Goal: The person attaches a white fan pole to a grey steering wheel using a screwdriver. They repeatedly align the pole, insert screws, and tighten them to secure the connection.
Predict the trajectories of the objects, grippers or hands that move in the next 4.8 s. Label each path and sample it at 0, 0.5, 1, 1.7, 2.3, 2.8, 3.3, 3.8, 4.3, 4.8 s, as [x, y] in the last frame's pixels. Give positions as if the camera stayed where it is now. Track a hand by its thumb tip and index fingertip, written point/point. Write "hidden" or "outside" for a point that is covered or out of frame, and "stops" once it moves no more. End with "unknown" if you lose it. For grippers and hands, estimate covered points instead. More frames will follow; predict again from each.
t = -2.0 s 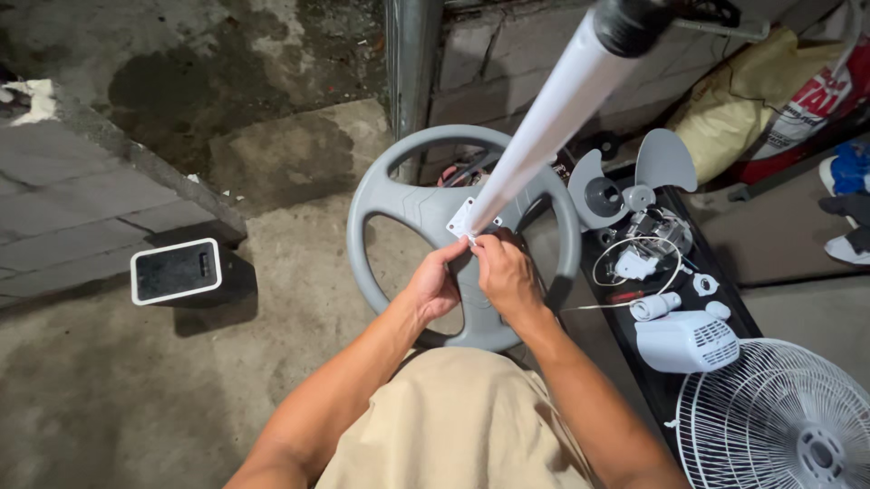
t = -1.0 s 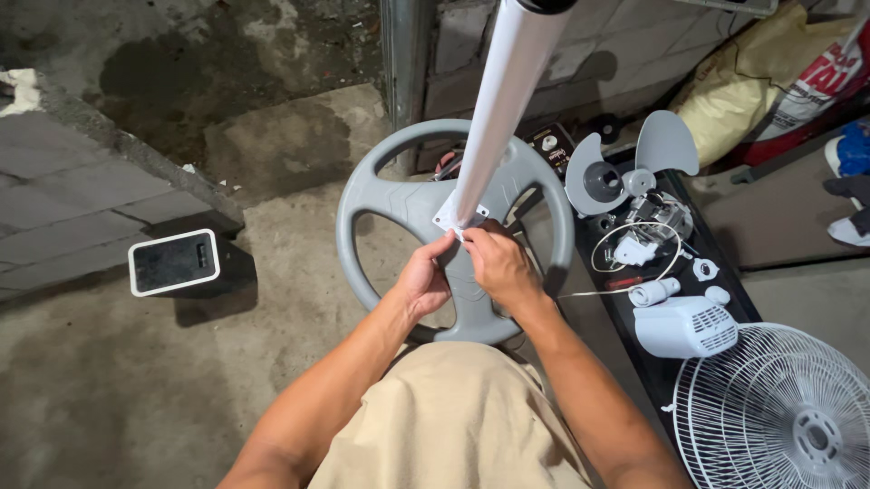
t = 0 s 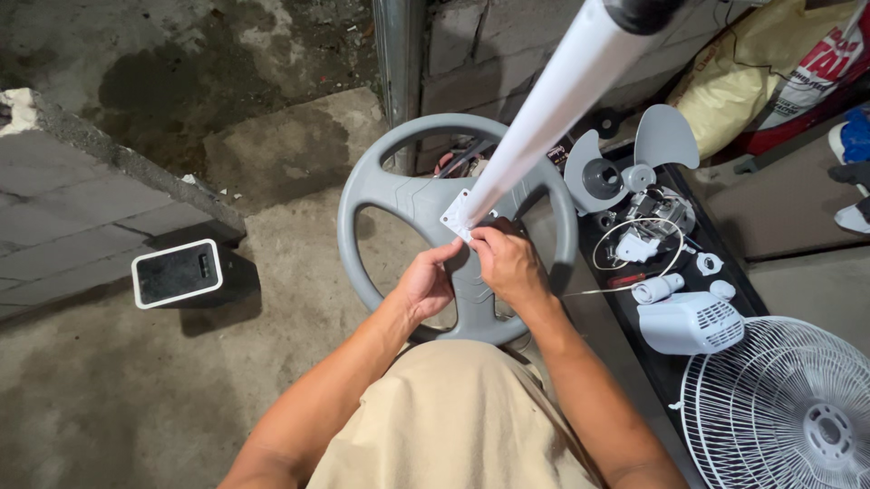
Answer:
white fan pole: [546, 109] [534, 107] [506, 107] [540, 122] [523, 114] [542, 120] [547, 125] [554, 121] [569, 125] [498, 111]
left hand: [456, 241]/[470, 239] [463, 231]/[477, 232] [457, 231]/[467, 232] [450, 228]/[463, 228] [449, 226]/[463, 231] [452, 228]/[463, 227] [462, 229]/[476, 234] [470, 234]/[479, 231] stops
right hand: [475, 242]/[475, 234] [471, 240]/[474, 232] [471, 240]/[471, 231] [461, 238]/[466, 232] [465, 239]/[463, 226] [461, 240]/[474, 240] [471, 242]/[480, 238] [502, 249]/[512, 236] [614, 273]/[617, 275] [598, 295]/[599, 280]

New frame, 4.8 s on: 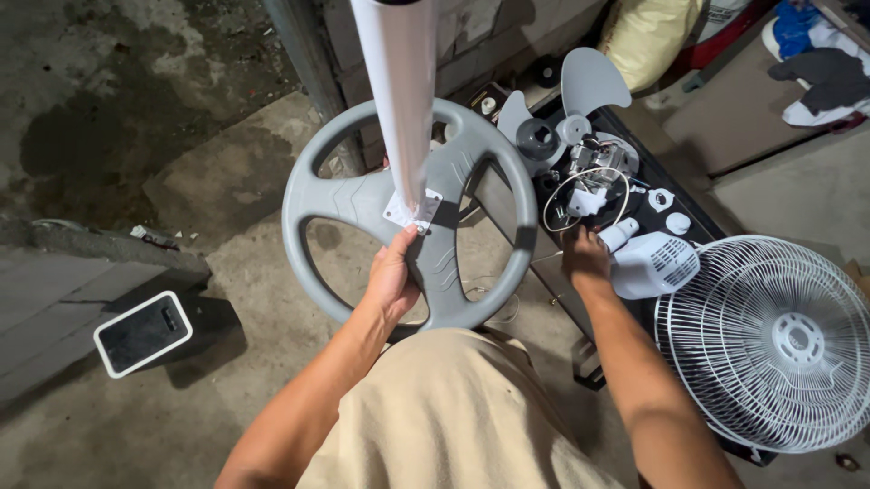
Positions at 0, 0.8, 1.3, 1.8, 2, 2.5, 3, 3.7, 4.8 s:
grey wheel-shaped fan base: [408, 220] [410, 222] [411, 226] [398, 229] [396, 231] [393, 233] [391, 231] [389, 236] [384, 237]
white fan pole: [404, 98] [418, 97] [420, 98] [444, 89] [457, 85] [448, 87] [465, 79] [420, 84] [421, 85]
red-handled screwdriver: hidden hidden [602, 185] [459, 212] [448, 217] [427, 229] [422, 229] [413, 232] [405, 231]
left hand: [411, 228]/[421, 222] [412, 228]/[424, 226] [412, 230]/[425, 228] [406, 234]/[415, 225] [404, 233]/[413, 228] [400, 235]/[409, 229] [402, 236]/[408, 229] [396, 237]/[405, 230] [391, 237]/[402, 228]
right hand: [566, 250]/[563, 235] [581, 242]/[583, 228] [601, 193]/[625, 176] [453, 222]/[458, 188] [441, 225]/[442, 191] [413, 251]/[404, 210] [417, 234]/[412, 209] [404, 251]/[392, 230] [392, 245]/[381, 218]

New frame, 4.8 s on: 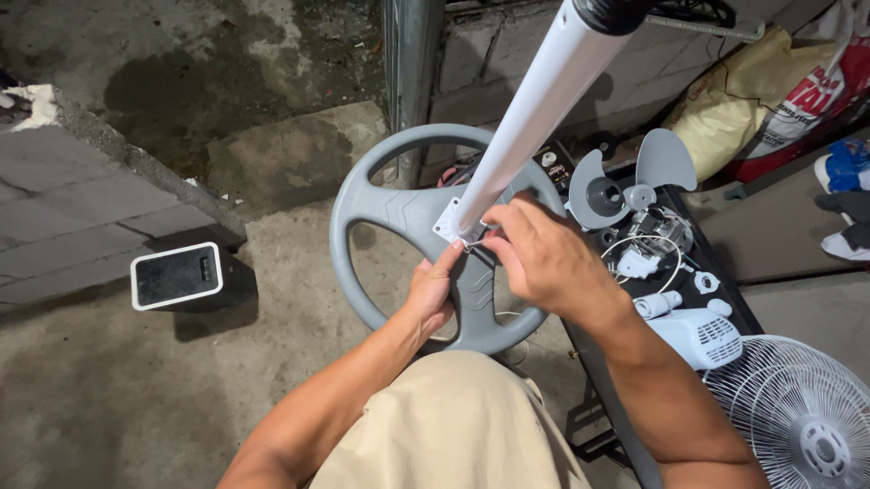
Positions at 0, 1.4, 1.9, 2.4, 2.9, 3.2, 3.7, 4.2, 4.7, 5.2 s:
white fan pole: [530, 115] [525, 116] [554, 121] [553, 123] [537, 116] [552, 116] [552, 118] [547, 121] [536, 117] [539, 117]
right hand: [488, 244]/[488, 217] [481, 239]/[493, 222] [497, 240]/[498, 218] [507, 231]/[500, 207] [492, 232]/[503, 209] [500, 221]/[510, 221] [496, 241]/[502, 219] stops

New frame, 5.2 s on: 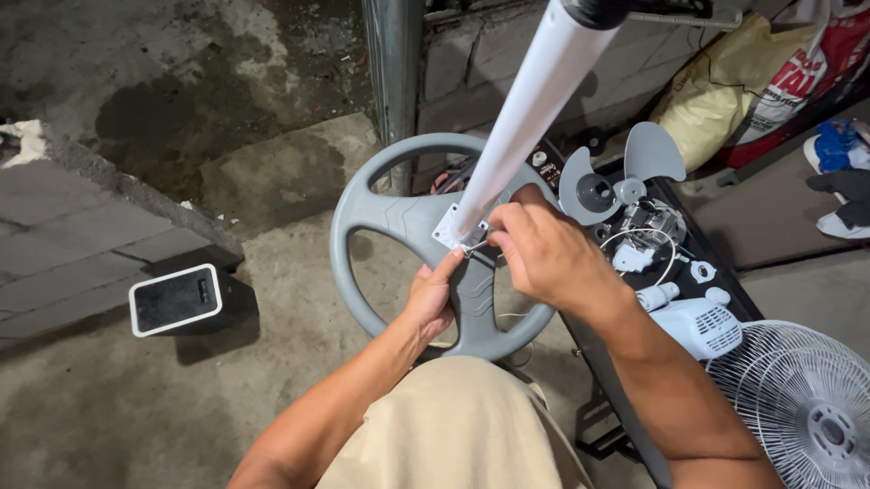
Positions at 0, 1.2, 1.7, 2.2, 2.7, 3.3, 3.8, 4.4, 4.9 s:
white fan pole: [523, 120] [526, 121] [527, 118] [524, 117] [544, 115] [528, 115] [539, 116] [529, 116] [535, 123]

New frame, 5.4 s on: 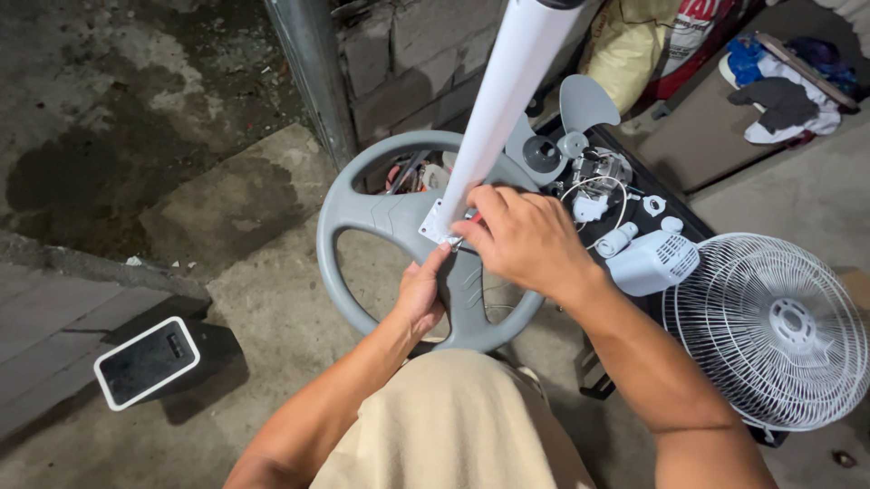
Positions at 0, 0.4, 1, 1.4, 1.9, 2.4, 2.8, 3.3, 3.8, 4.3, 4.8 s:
grey wheel-shaped fan base: [432, 242] [432, 245] [433, 244] [427, 247] [416, 256] [386, 274] [383, 293] [371, 305] [367, 302] [358, 307] [370, 300]
white fan pole: [495, 111] [504, 118] [508, 124] [492, 122] [459, 139] [386, 208] [375, 243] [367, 287] [361, 299] [351, 300] [344, 288]
red-handled screwdriver: [474, 221] [476, 231] [482, 224] [547, 179] [482, 156] [398, 221] [387, 256] [402, 286] [398, 285] [410, 290] [425, 280]
left hand: [444, 245]/[451, 240] [443, 248]/[450, 245] [446, 252]/[451, 244] [440, 253]/[443, 245] [421, 258]/[420, 262] [362, 238]/[337, 202] [382, 244]/[364, 220] [372, 287]/[363, 263] [364, 300]/[358, 279] [356, 295]/[351, 281] [349, 285]/[341, 273]
right hand: [460, 227]/[474, 204] [468, 237]/[478, 216] [462, 235]/[476, 204] [516, 175]/[530, 130] [431, 161]/[446, 141] [365, 233]/[370, 195] [365, 258]/[362, 243] [391, 285]/[393, 278] [389, 286]/[396, 274] [399, 289]/[402, 287] [415, 279]/[418, 278]

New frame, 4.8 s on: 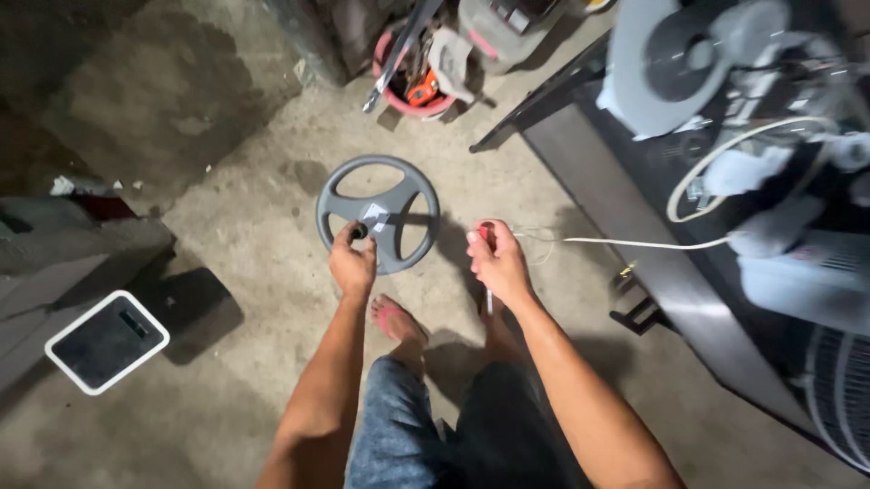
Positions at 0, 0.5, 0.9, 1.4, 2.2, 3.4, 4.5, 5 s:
white fan pole: [363, 228] [378, 209] stops
red-handled screwdriver: [485, 236] [715, 230] [734, 183] [704, 173] [795, 209] [574, 260] [405, 245] [394, 208]
left hand: [371, 238]/[356, 221] [572, 226]/[567, 215] [666, 246]/[659, 239] [665, 244]/[657, 236] [790, 184]/[797, 150] [510, 258]/[517, 253] [317, 269]/[336, 263] [340, 232]/[337, 231]
right hand: [471, 237]/[474, 231] [692, 215]/[698, 221] [720, 174]/[734, 169] [697, 175]/[715, 176] [777, 194]/[793, 181] [528, 275]/[523, 265] [379, 265]/[383, 252] [375, 219]/[377, 212]

